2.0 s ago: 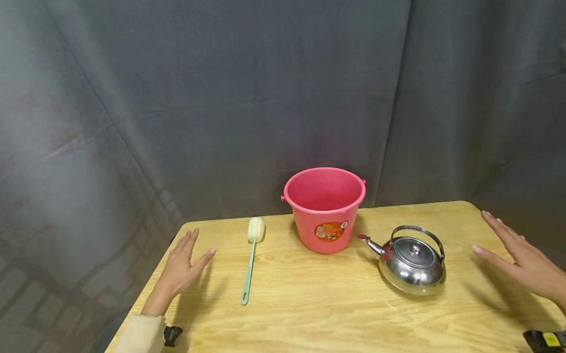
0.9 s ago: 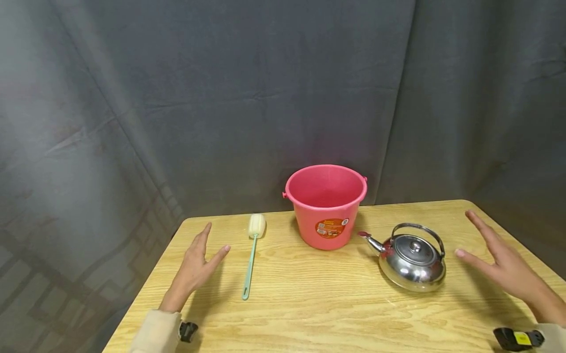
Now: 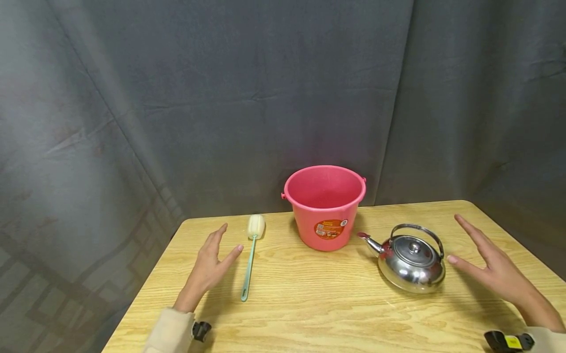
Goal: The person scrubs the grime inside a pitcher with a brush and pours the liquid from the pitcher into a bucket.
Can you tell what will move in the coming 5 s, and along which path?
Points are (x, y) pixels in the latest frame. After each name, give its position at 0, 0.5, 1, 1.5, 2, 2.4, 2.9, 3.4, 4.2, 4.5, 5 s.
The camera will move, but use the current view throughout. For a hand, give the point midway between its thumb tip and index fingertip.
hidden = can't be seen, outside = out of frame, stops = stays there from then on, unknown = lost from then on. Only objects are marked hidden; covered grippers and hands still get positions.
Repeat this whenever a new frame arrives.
left hand: (234, 237) (243, 238) (253, 239) (263, 243) (273, 245) (280, 247) (294, 251) (313, 255) (331, 256) (333, 257) (339, 257)
right hand: (462, 239) (456, 241) (452, 244) (442, 249) (435, 250) (434, 251) (431, 254) stops

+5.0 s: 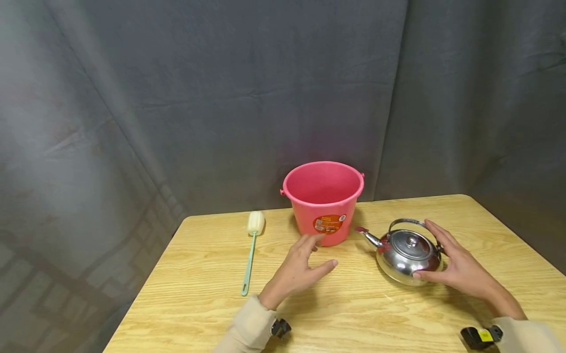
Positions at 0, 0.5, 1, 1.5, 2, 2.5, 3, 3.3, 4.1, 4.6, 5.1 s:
stainless steel kettle: (409, 258) (405, 260) (400, 261) (394, 264) (387, 268) (381, 272) (380, 274) stops
round steel kettle lid: (410, 244) (406, 246) (402, 247) (396, 252) (388, 255) (381, 260) stops
left hand: (336, 252) (344, 250) (350, 252) (353, 255) (355, 258) (358, 261) (367, 261) (371, 261) (388, 261) (393, 262) (395, 263)

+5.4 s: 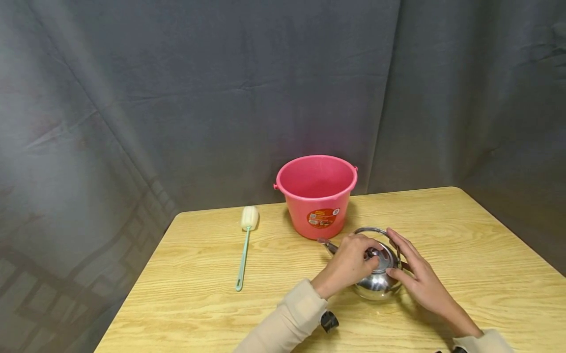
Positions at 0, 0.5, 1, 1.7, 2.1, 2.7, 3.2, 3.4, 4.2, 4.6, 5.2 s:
round steel kettle lid: (374, 258) (374, 258) (375, 258) (374, 259) (375, 258) (374, 258) (372, 256) (370, 255) (356, 250) (338, 248) (313, 248)
left hand: (386, 256) (386, 256) (386, 256) (385, 256) (386, 256) (384, 255) (383, 252) (380, 251) (365, 248) (345, 247) (321, 246)
right hand: (392, 251) (392, 251) (392, 251) (392, 251) (392, 251) (386, 255) (383, 261) (383, 261) unknown

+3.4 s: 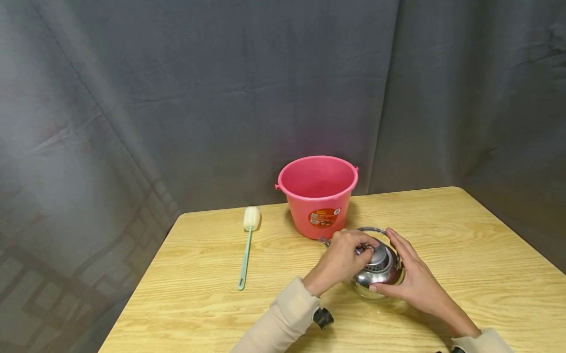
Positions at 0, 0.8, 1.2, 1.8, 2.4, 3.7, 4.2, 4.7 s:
round steel kettle lid: (371, 254) (357, 249) (339, 247) (314, 247) (301, 247) (281, 254) (277, 258) (278, 263)
perforated steel strainer insert: (377, 262) (373, 258) (371, 255) (370, 254) hidden (369, 247) hidden hidden
left hand: (381, 250) (365, 247) (346, 246) (322, 246) (306, 246) (285, 253) (282, 257) (283, 263)

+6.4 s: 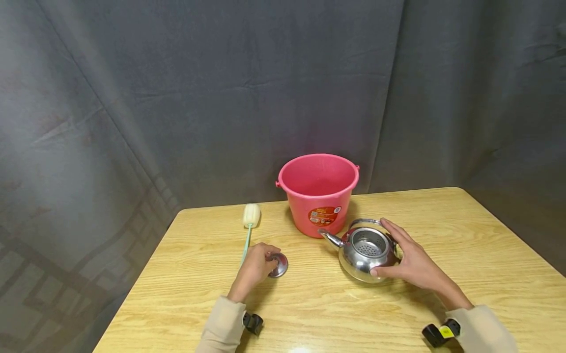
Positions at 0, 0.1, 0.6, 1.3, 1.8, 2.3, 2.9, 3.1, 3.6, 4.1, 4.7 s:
left hand: (281, 260) (281, 259) (280, 257) (288, 246) (297, 242) (303, 242) (311, 242) (315, 241) (321, 239) (329, 237) (337, 238)

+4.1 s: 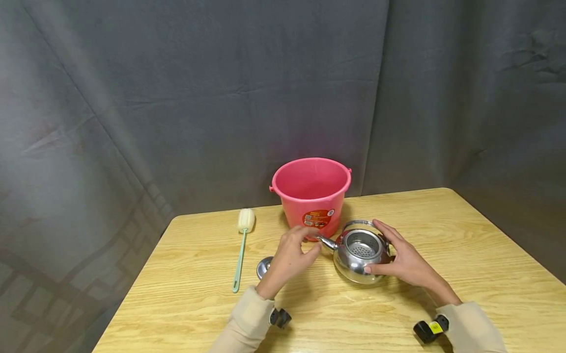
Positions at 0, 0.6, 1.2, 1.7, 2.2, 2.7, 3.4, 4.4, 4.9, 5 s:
left hand: (323, 240) (330, 241) (339, 240) (348, 241) (355, 244) (362, 248) (368, 255) (376, 259) stops

